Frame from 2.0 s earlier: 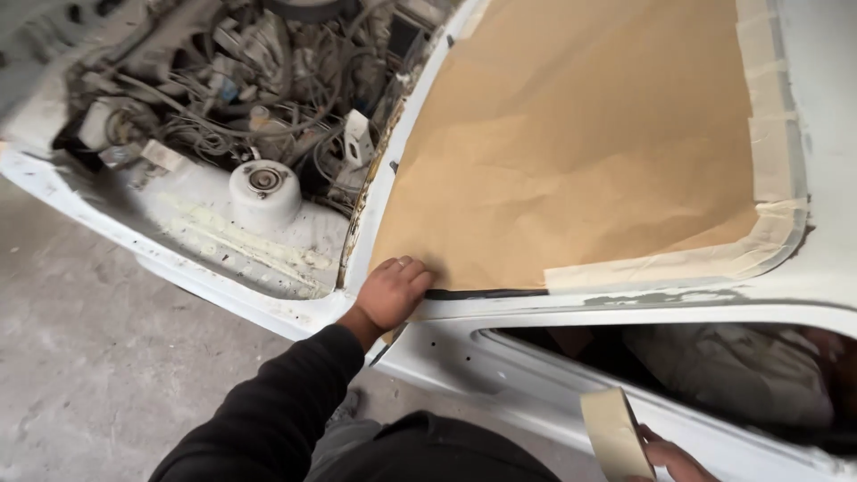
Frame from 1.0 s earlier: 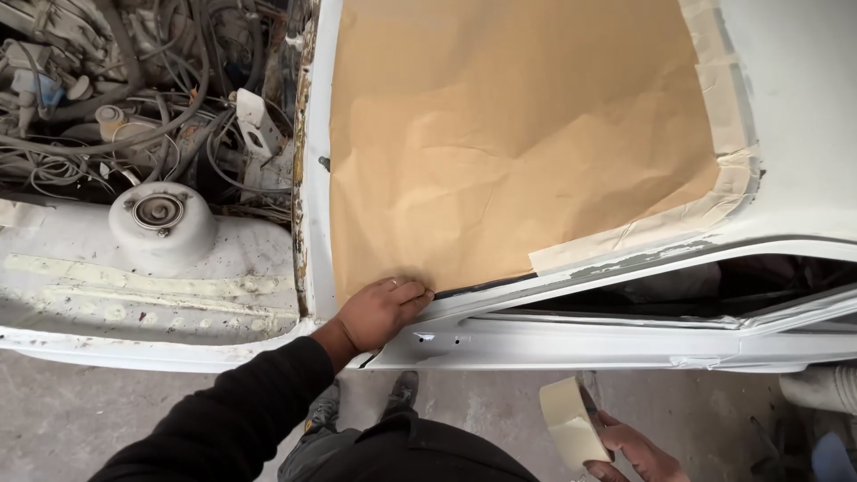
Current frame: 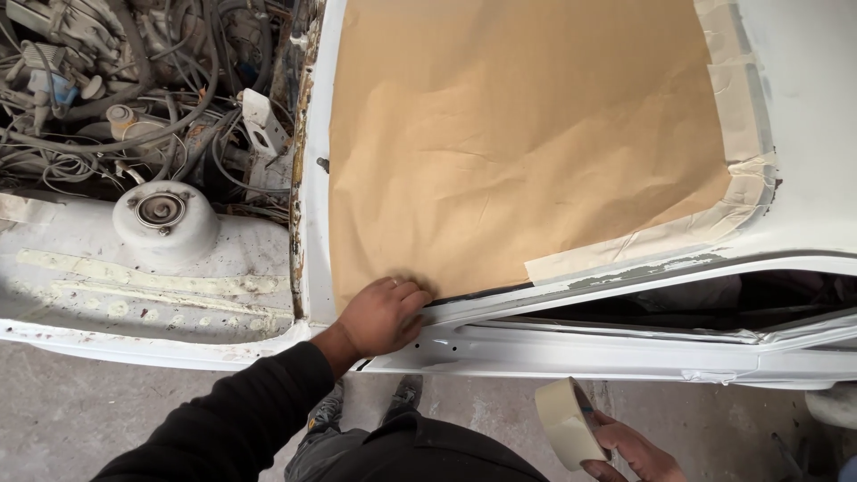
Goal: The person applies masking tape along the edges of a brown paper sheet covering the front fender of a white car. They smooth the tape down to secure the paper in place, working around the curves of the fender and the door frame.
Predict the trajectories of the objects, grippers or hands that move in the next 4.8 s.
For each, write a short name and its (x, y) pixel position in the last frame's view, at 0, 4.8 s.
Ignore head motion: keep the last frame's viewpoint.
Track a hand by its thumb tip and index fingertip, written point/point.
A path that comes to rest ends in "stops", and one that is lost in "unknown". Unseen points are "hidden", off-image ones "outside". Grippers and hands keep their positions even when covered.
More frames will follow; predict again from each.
left hand: (419, 322)/(426, 301) (545, 451)/(557, 398)
right hand: (585, 456)/(586, 440) (538, 455)/(541, 423)

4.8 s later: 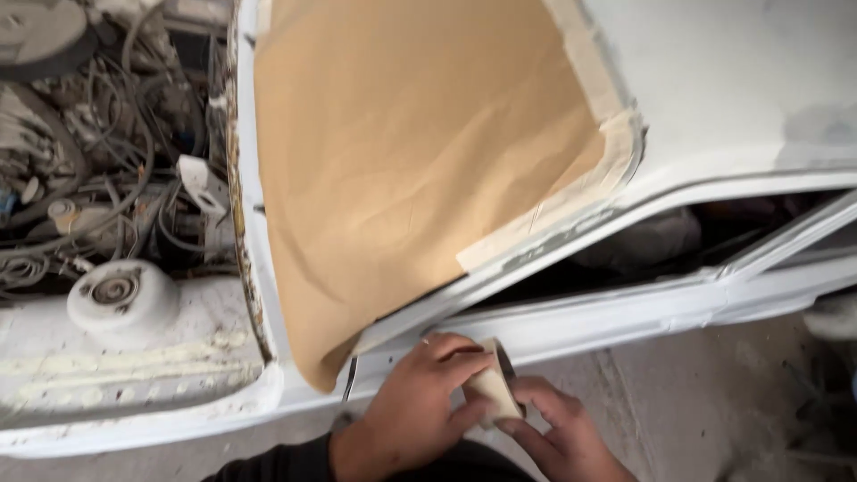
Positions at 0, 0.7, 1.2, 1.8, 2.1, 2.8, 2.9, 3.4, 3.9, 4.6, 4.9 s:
masking tape roll: (493, 383) (547, 387) (706, 233) (786, 343) (741, 332) (741, 103) (741, 103) (741, 103) (741, 103) hidden hidden
strip of masking tape: hidden hidden (633, 362) (695, 435) (645, 390) (507, 430) (507, 425) (413, 433) (415, 308) (398, 290) (399, 287)
right hand: (503, 424)/(499, 393) (544, 420)/(533, 358) (671, 301)/(706, 195) (753, 371)/(769, 371) (732, 370)/(724, 346) (748, 158)/(802, 133) (589, 295)/(578, 274) (469, 425)/(466, 404) (467, 296)/(472, 290) (434, 283)/(443, 261) (436, 282)/(440, 260)

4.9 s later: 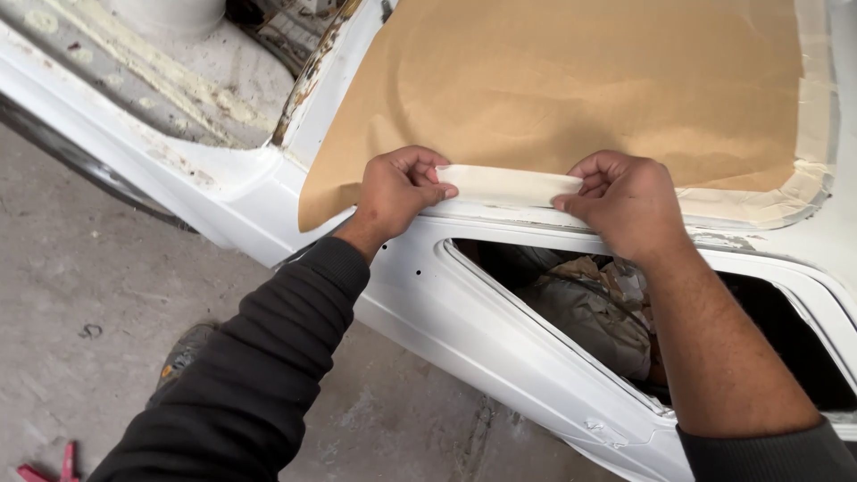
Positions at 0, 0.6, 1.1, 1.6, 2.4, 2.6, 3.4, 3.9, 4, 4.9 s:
strip of masking tape: (508, 186) (510, 180) (511, 181) (514, 182) (511, 190) (512, 192) (510, 190) (508, 209) (510, 208) (499, 191)
left hand: (450, 192)/(445, 170) (450, 192)/(439, 171) (451, 192)/(440, 172) (451, 195)/(428, 158) (480, 208)/(482, 201) (482, 212)/(485, 202) (445, 219)/(454, 202) (455, 211)/(465, 205) (454, 215)/(465, 207) (479, 194)/(469, 183)
right hand: (556, 205)/(574, 189) (553, 203)/(572, 184) (554, 202)/(572, 182) (555, 201)/(576, 175) (528, 210)/(521, 203) (532, 213)/(519, 197) (567, 227)/(544, 205) (549, 215)/(546, 208) (551, 217)/(546, 211) (516, 202)/(528, 188)

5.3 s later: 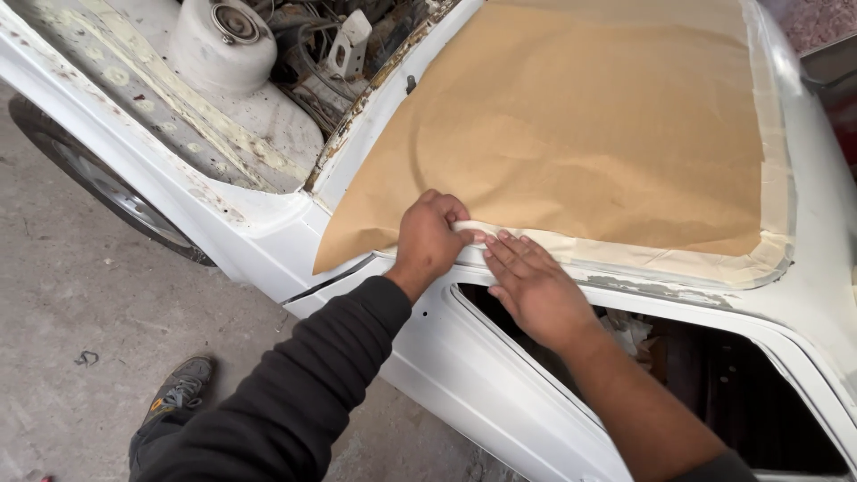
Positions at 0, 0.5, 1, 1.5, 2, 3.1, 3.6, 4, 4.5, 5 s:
strip of masking tape: (502, 234) (513, 248) (536, 222) stops
left hand: (481, 238)/(461, 220) (504, 277)/(494, 222) (451, 243)/(450, 223) (462, 231)/(466, 212) (466, 248)/(474, 240) (482, 242)/(491, 237) (507, 232)/(495, 228) (503, 236)/(500, 233) (486, 240)/(484, 232) (505, 236)/(497, 231)
right hand: (506, 285)/(496, 245) (502, 304)/(536, 231) (576, 267)/(577, 245) (558, 270)/(544, 250) (508, 255)/(512, 253) outside/(482, 474) outside outside outside outside

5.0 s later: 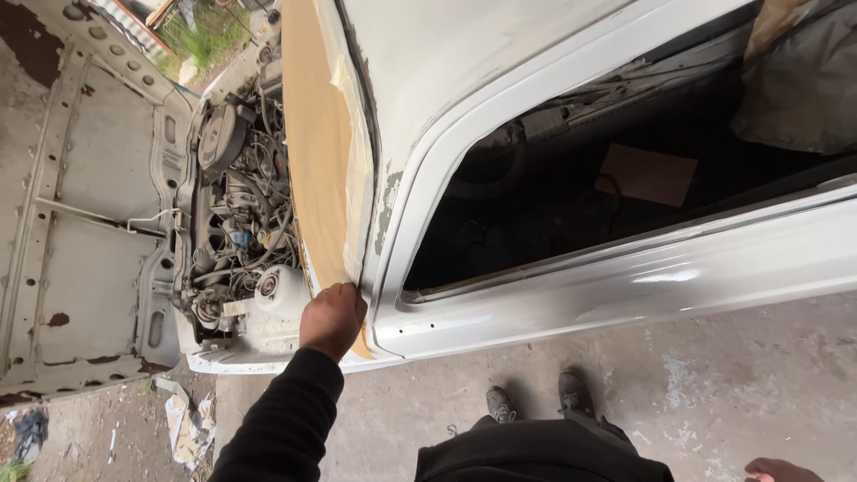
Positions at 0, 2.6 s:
left hand: (359, 294)/(350, 302) (378, 293)/(379, 286)

